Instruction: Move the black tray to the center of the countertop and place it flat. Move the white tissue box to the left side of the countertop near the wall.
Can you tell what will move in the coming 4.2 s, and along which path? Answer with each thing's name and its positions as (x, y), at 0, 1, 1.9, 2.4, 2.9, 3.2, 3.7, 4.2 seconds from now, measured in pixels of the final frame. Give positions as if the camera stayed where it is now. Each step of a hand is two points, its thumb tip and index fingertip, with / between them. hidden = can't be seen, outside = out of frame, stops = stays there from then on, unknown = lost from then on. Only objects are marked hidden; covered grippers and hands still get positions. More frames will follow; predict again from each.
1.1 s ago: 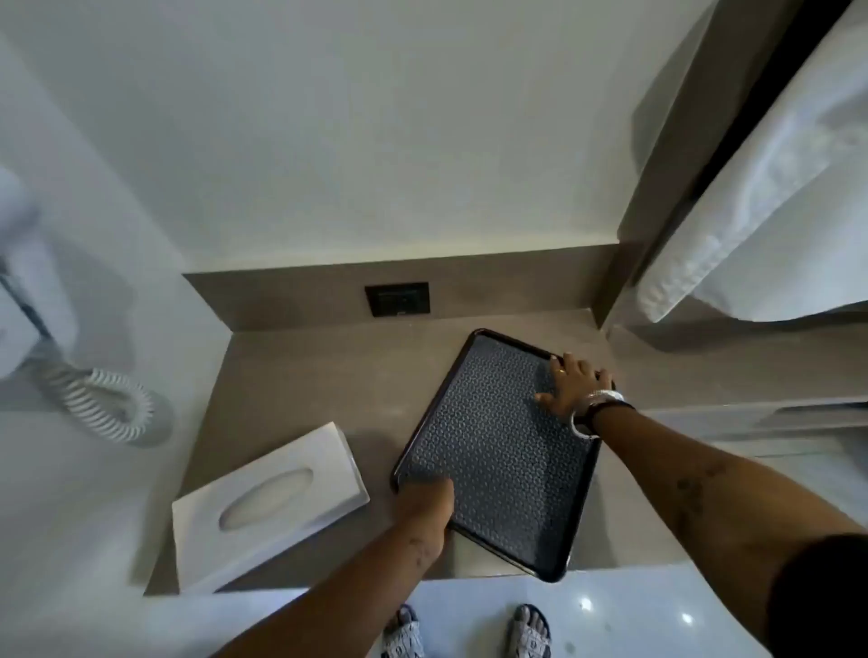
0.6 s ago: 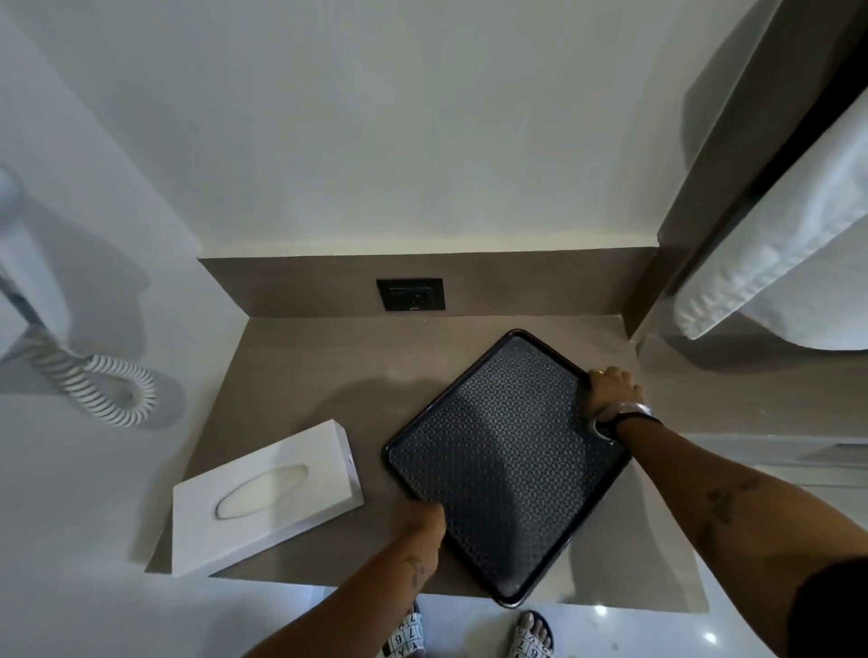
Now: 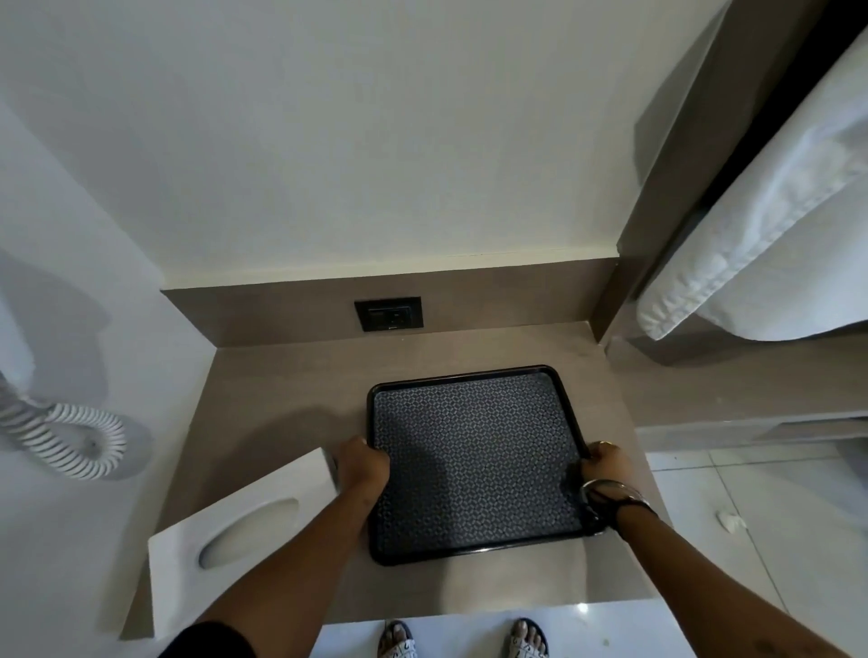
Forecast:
black rectangular tray: (477, 461) (477, 451) (468, 392) stops
white tissue box: (247, 536) (247, 536) (247, 536) (247, 536) (247, 536) (251, 528) (225, 420) (224, 408)
left hand: (376, 455)/(379, 458) (465, 574)/(436, 514) (454, 490)/(429, 449) (419, 474)/(396, 423) (266, 587)/(239, 475) (264, 584)/(248, 471) (267, 429)/(195, 395) (271, 402)/(193, 394)
right hand: (584, 469)/(578, 464) (487, 567)/(507, 516) (478, 483)/(493, 442) (440, 541)/(449, 484) (346, 588)/(371, 511) (346, 589)/(368, 508) (347, 581)/(366, 504) (349, 574)/(368, 503)

